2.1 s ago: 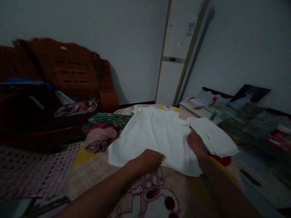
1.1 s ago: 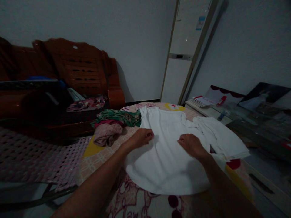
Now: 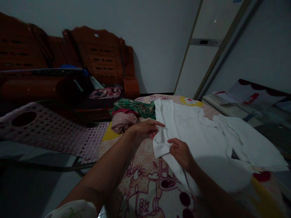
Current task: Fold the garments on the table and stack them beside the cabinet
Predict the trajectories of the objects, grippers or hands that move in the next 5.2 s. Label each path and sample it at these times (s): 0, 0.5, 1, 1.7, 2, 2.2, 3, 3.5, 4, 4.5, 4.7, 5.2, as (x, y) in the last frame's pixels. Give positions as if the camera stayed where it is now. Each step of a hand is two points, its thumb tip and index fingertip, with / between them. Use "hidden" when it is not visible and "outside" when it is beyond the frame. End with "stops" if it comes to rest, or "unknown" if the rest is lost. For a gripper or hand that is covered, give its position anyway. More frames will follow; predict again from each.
white T-shirt: (195, 138) (195, 138) (196, 138) (192, 138) (191, 138) (189, 138) (188, 138) (190, 137) (194, 139) stops
left hand: (161, 129)/(165, 127) (164, 133)/(168, 133) (167, 131)/(171, 126) (153, 114)/(153, 115) (155, 110)/(155, 111) (149, 108)/(150, 108) (150, 107)/(150, 109) (161, 105)/(160, 107) (173, 110)/(171, 112) (177, 118)/(178, 120) (175, 120)/(177, 119) (176, 115)/(180, 109)
right hand: (170, 150)/(167, 143) (164, 149)/(158, 139) (171, 140)/(169, 135) (157, 159)/(155, 165) (157, 157)/(157, 164) (154, 160)/(153, 164) (153, 167)/(149, 163) (164, 171)/(173, 172) (180, 186)/(190, 184) (181, 187)/(194, 184) (172, 167)/(177, 167) (170, 163)/(171, 161)

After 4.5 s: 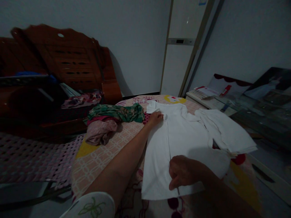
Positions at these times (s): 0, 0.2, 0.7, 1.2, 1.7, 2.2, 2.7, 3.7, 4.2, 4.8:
white T-shirt: (178, 138) (178, 138) (179, 139) (181, 142) (181, 142) (180, 143) (176, 143) (171, 142) stops
left hand: (161, 118)/(162, 120) (160, 120)/(163, 119) (161, 115)/(164, 108) (166, 125)/(166, 117) (169, 127)/(168, 120) unknown
right hand: (168, 190)/(181, 184) (159, 171)/(164, 169) (157, 167)/(158, 164) (159, 167)/(158, 164) (203, 134)/(205, 135) (210, 149)/(212, 145) (188, 158)/(183, 156) (196, 114)/(194, 116) (189, 123)/(190, 120) (190, 118)/(193, 116)

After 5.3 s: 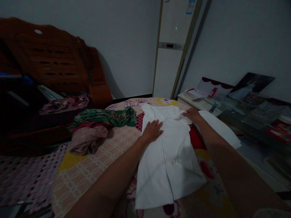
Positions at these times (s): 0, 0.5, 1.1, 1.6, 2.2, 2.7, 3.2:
left hand: (162, 131)/(162, 123) (162, 131)/(162, 123) (162, 131)/(162, 123) (162, 130)/(164, 124) (181, 142)/(179, 142) (185, 178)/(184, 174) (167, 133)/(168, 133)
right hand: (182, 114)/(186, 117) (169, 101)/(167, 102) (176, 139)/(176, 141) (184, 168)/(184, 164) (195, 169)/(191, 161) (208, 190)/(208, 191) (186, 140)/(190, 146)

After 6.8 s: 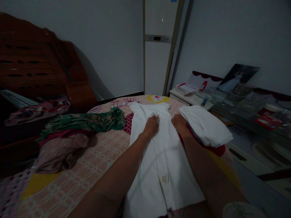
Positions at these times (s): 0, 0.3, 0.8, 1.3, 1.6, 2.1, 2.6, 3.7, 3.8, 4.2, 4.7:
left hand: (159, 125)/(161, 120) (159, 125)/(162, 121) (138, 115)/(140, 111) (132, 121)/(131, 122) (134, 122)/(131, 120) (130, 121)/(130, 122) (136, 117)/(133, 116) (131, 126)/(129, 128) (128, 126)/(127, 128) (133, 139)/(130, 132) (129, 155)/(132, 145)
right hand: (173, 119)/(174, 119) (167, 119)/(166, 118) (171, 123)/(169, 117) (171, 135)/(169, 130) (171, 134)/(170, 130) (171, 134)/(169, 130) (171, 134)/(170, 130) (171, 134)/(169, 130) (171, 134)/(169, 130) (172, 134)/(169, 130) (177, 136)/(174, 131)

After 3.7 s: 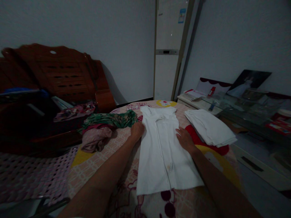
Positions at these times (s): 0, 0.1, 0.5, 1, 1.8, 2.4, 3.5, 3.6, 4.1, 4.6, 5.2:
left hand: (142, 125)/(141, 126) (140, 125)/(139, 127) (144, 135)/(142, 130) (140, 147)/(143, 140) (174, 174)/(180, 172) (181, 178)/(182, 179) (182, 179)/(188, 181) (182, 179)/(187, 181) (159, 159)/(162, 160) (144, 172)/(136, 173) (138, 177)/(133, 182)
right hand: (177, 134)/(175, 130) (177, 134)/(175, 130) (177, 134)/(175, 130) (182, 135)/(179, 131) (188, 152)/(193, 157) (193, 154)/(198, 160) (182, 131)/(184, 130) (185, 130)/(186, 130) (167, 151)/(165, 143) stops

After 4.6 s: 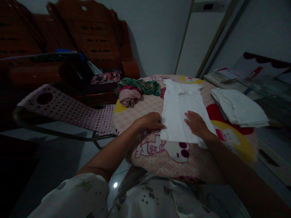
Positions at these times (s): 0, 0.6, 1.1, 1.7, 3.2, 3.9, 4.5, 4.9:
left hand: (165, 128)/(158, 128) (160, 129)/(156, 132) (162, 133)/(162, 132) (166, 122)/(167, 110) (184, 97)/(187, 96) (186, 98)/(188, 94) (185, 97)/(189, 93) (192, 130)/(191, 132)
right hand: (186, 121)/(183, 116) (186, 120)/(183, 115) (185, 121)/(182, 116) (188, 117)/(185, 114) (198, 95)/(198, 97) (200, 96)/(201, 96) (191, 108)/(192, 103) unknown

